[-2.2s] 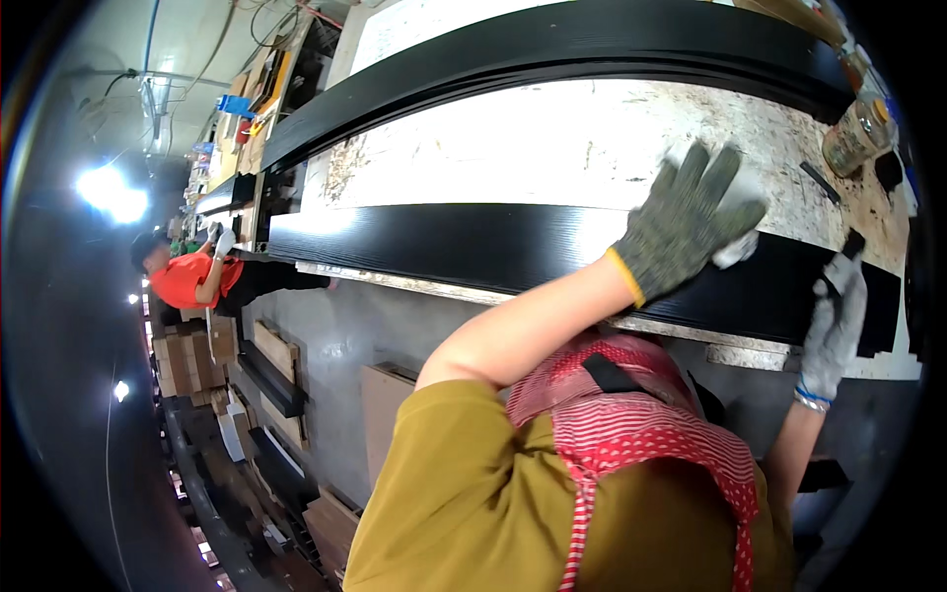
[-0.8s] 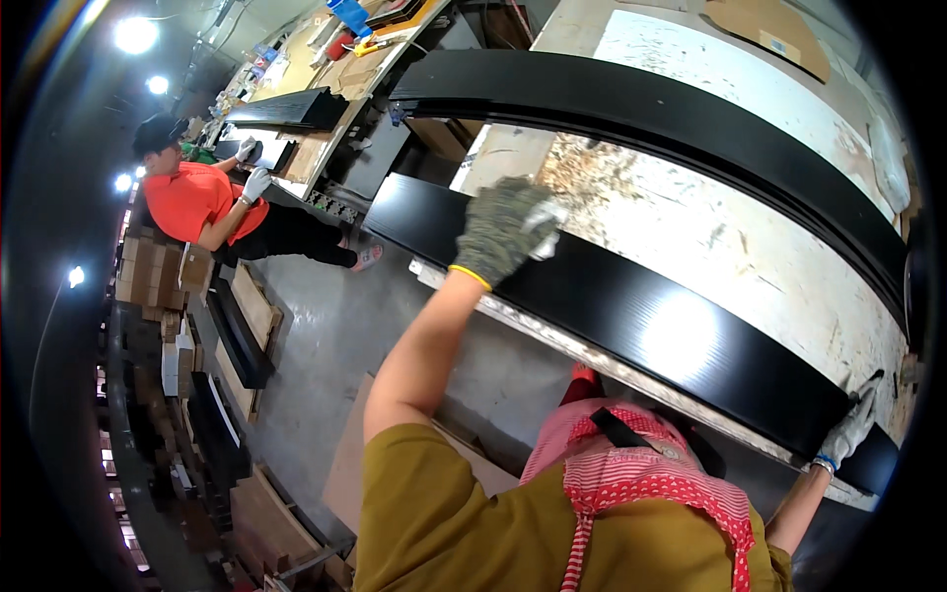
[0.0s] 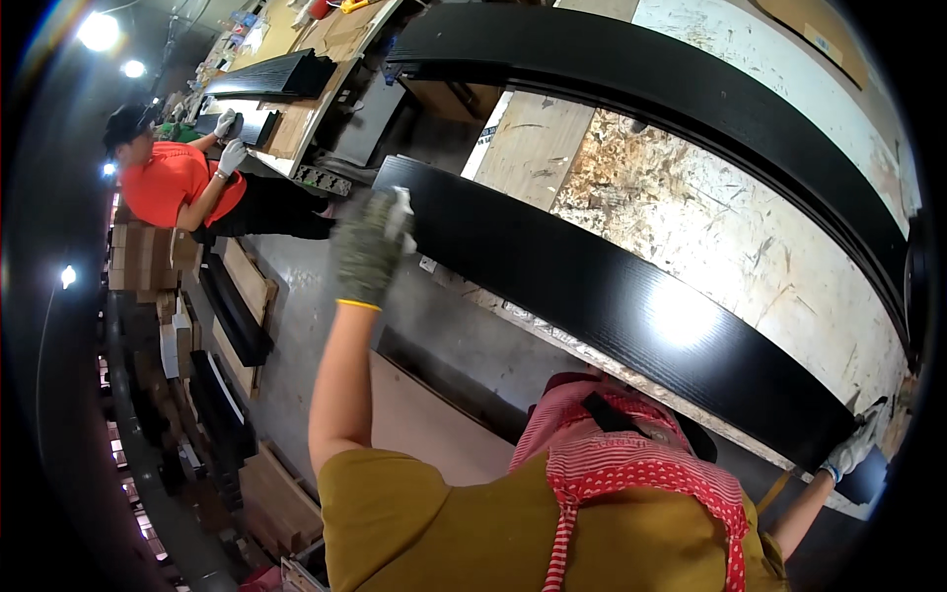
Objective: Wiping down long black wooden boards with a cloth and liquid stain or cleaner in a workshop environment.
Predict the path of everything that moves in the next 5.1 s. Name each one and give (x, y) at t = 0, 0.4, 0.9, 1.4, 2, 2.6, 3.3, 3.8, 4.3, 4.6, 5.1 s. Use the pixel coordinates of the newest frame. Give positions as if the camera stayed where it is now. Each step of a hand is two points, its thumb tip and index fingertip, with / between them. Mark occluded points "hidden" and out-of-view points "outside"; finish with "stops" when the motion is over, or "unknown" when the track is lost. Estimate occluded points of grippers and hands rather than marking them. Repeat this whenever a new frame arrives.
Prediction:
white wiping cloth: (400, 219) (358, 242) (389, 249) (489, 272) (651, 370) (703, 376) (774, 453) (783, 402) (696, 391) (761, 423) (786, 417)
small black sanding pad: (877, 404) (875, 398) (876, 397) (875, 396) (865, 368) (865, 371) (864, 373) (880, 399) stops
left hand: (405, 220)/(400, 197) (349, 228)/(345, 214) (385, 232)/(371, 221) (486, 265)/(488, 256) (644, 360)/(659, 344) (701, 403)/(708, 389) (777, 457)/(780, 440) (780, 413)/(780, 403) (713, 365)/(706, 353) (763, 424)/(763, 418) (789, 448)/(792, 442)
right hand: (869, 422)/(878, 408) (863, 421)/(875, 406) (864, 417)/(873, 406) (867, 414)/(869, 404) (851, 405)/(864, 385) (861, 396)/(864, 379) (863, 395)/(861, 376) (879, 417)/(879, 401) stops

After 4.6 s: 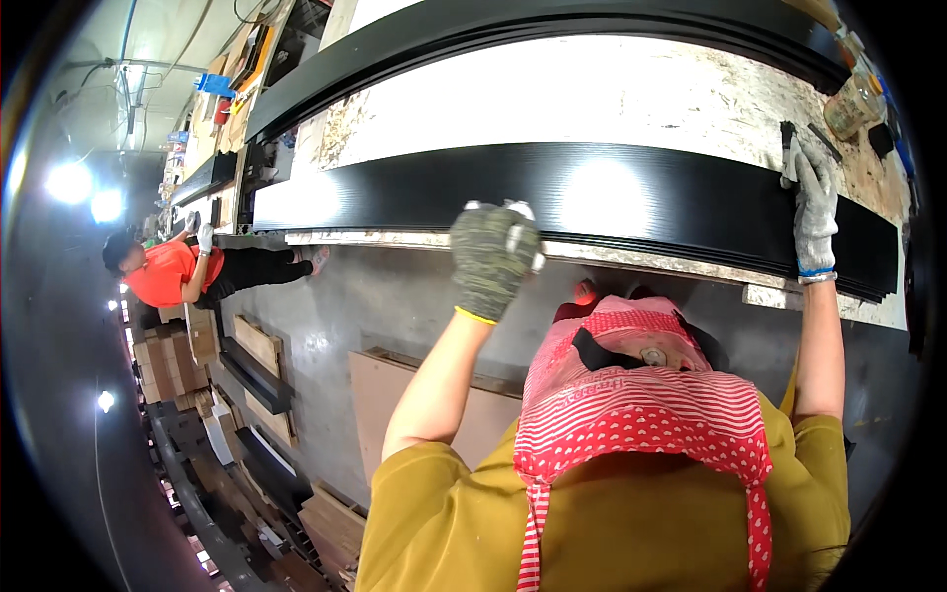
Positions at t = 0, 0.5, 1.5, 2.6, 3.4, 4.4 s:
white wiping cloth: (519, 225) (516, 199) (606, 244) (818, 274) (819, 257) (883, 350)
small black sanding pad: (787, 135) (791, 136) (786, 134) (859, 189) (887, 201) hidden
left hand: (526, 226)/(516, 219) (587, 236)/(578, 226) (615, 225)/(623, 205) (837, 296)/(839, 280) (842, 297)/(850, 274) (891, 357)/(902, 349)
right hand: (799, 157)/(791, 147) (801, 159)/(795, 148) (797, 158)/(791, 147) (874, 204)/(862, 190) (890, 231)/(888, 206) unknown

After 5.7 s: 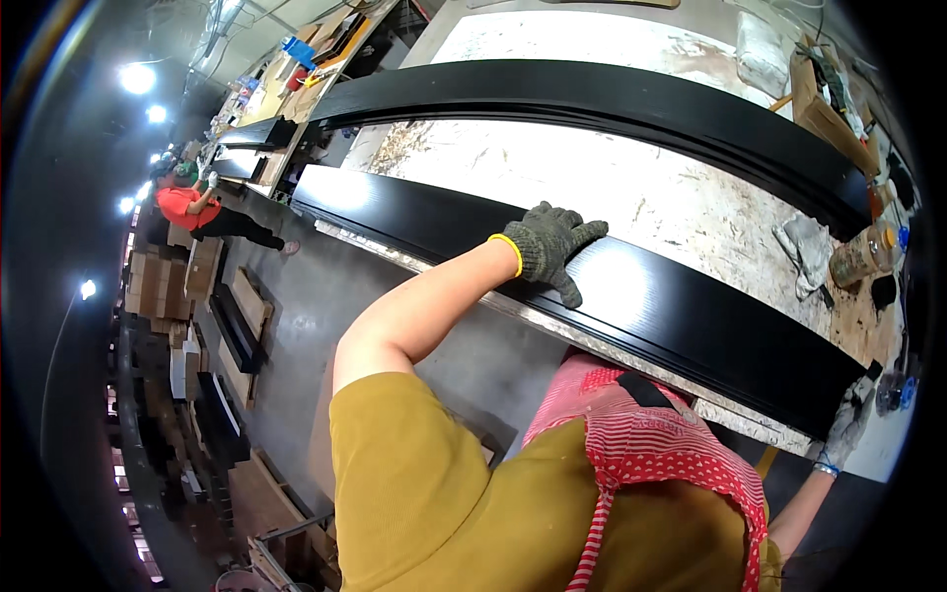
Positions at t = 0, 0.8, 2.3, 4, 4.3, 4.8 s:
small black sanding pad: (873, 370) (874, 372) (838, 471) (757, 405) (598, 360) (542, 324)
long black wooden board: (592, 277) (590, 313) (563, 257) (597, 260) (607, 265) (632, 282)
left hand: (569, 304)/(596, 228) (580, 358)/(584, 308) (568, 339)/(622, 258) (472, 207)/(485, 191) (485, 208)/(494, 190) (463, 202)/(472, 175)
right hand: (869, 396)/(867, 378) (862, 407)/(866, 386) (828, 484)/(840, 471) (743, 422)/(762, 419) (598, 381)/(611, 367) (533, 349)/(547, 336)

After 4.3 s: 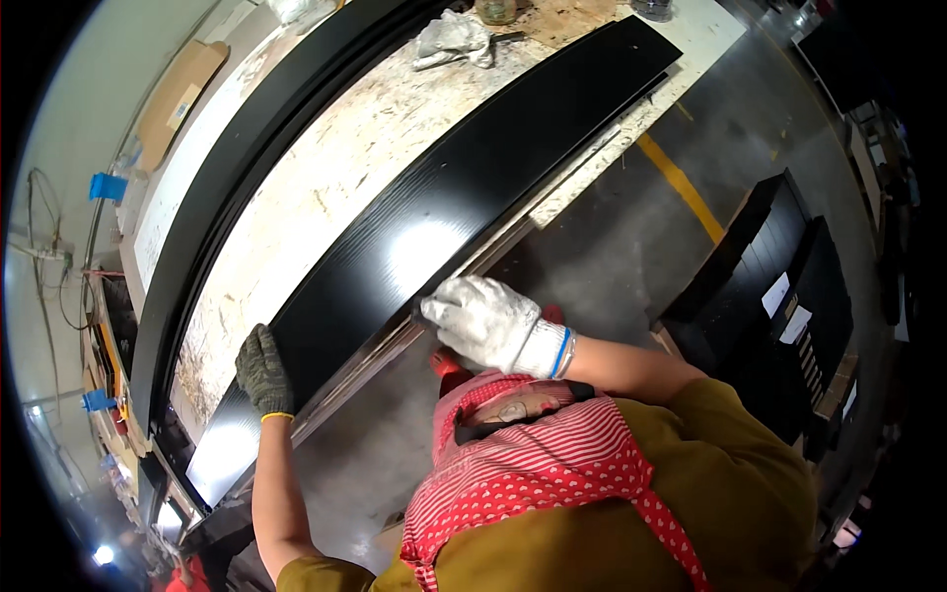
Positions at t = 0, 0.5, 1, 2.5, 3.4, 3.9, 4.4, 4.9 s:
small black sanding pad: (425, 314) (361, 354) (323, 386) (238, 491) (230, 522) (192, 500) hidden hidden
long black wooden board: (407, 255) (383, 278) (381, 274) (260, 425) (237, 439) (252, 426) (231, 432) (253, 418)
left hand: (264, 345)/(257, 327) (244, 361)/(230, 338) (225, 415)/(217, 395) (212, 451)/(208, 423) (216, 449)/(213, 419) (257, 447)/(249, 443) (264, 462)/(249, 441) (282, 462)/(283, 445)
right hand: (450, 323)/(438, 303) (384, 376)/(372, 356) (342, 400)/(332, 388) (249, 504)/(242, 493) (238, 526)/(237, 520) (195, 512)/(191, 506) (192, 462)/(190, 462) (199, 466)/(197, 458)

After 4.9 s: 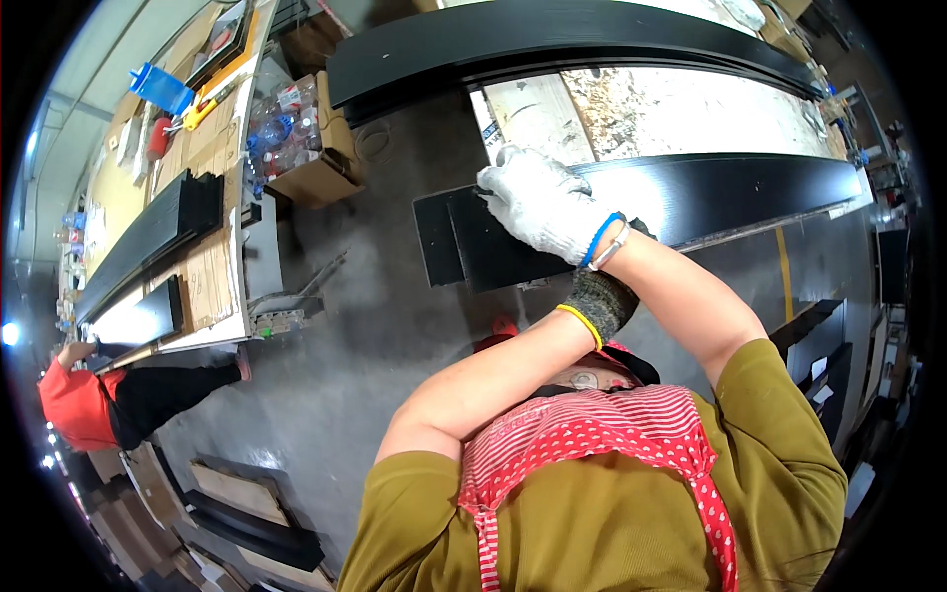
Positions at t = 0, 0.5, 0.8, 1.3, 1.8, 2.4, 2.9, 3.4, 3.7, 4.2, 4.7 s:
white wiping cloth: (813, 123) (813, 123) (813, 123) (813, 123) (813, 123) (813, 123) (813, 123) (809, 127) (816, 108) (826, 181) (765, 169)
small black sanding pad: hidden hidden hidden hidden hidden hidden (859, 169) (844, 166) (838, 163) (835, 161) (828, 155)
long black wooden board: (710, 195) (763, 189) (744, 205) (796, 188) (786, 191) (724, 190) (733, 190) (815, 180) (786, 189) (736, 196) (731, 207)
left hand: (642, 268)/(639, 252) (636, 283)/(631, 247) (632, 263)/(614, 243) (755, 208)/(745, 195) (762, 200)/(748, 190) (718, 200)/(703, 196) (731, 172)/(716, 165) (811, 141)/(804, 121) (812, 117)/(809, 110) (827, 182)/(814, 157) (755, 149)/(745, 145)
right hand: (497, 197)/(494, 184) (672, 170)/(668, 167) (743, 164)/(736, 158) (781, 164)/(776, 158) (814, 176)/(812, 170) (846, 174)/(844, 171) (850, 172)/(849, 168) (847, 174)/(845, 168) (841, 174)/(839, 167) (839, 172)/(834, 164) (833, 166)/(829, 158)

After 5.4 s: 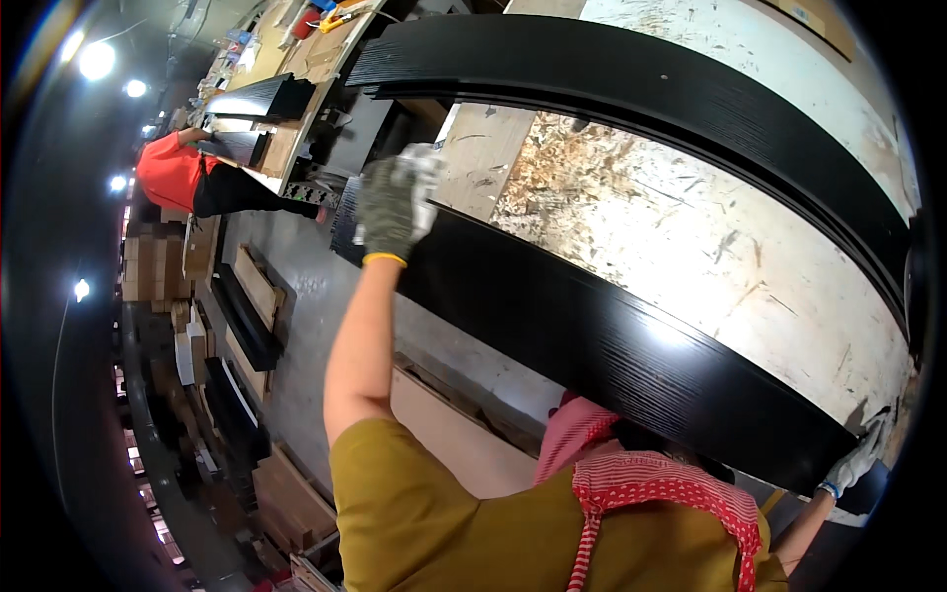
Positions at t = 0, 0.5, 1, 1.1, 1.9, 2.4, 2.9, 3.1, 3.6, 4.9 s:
white wiping cloth: (414, 189) (328, 241) (330, 265) (367, 261) (738, 429) (795, 497) (754, 385) (836, 448) (831, 450) hidden
long black wooden board: (607, 340) (598, 322) (630, 357) (632, 349) (698, 341) (719, 357) (757, 367) stops
left hand: (423, 187)/(416, 166) (311, 236)/(305, 242) (316, 244)/(313, 235) (350, 233)/(352, 222) (703, 409)/(717, 383) (790, 463)/(812, 450) (759, 360)/(740, 335) (840, 421)/(842, 396) (839, 424)/(840, 402) unknown
right hand: (873, 443)/(882, 426) (881, 423)/(886, 411) (867, 433)/(878, 416) (865, 435)/(877, 418) (874, 426)/(878, 406) (868, 443)/(871, 424) unknown

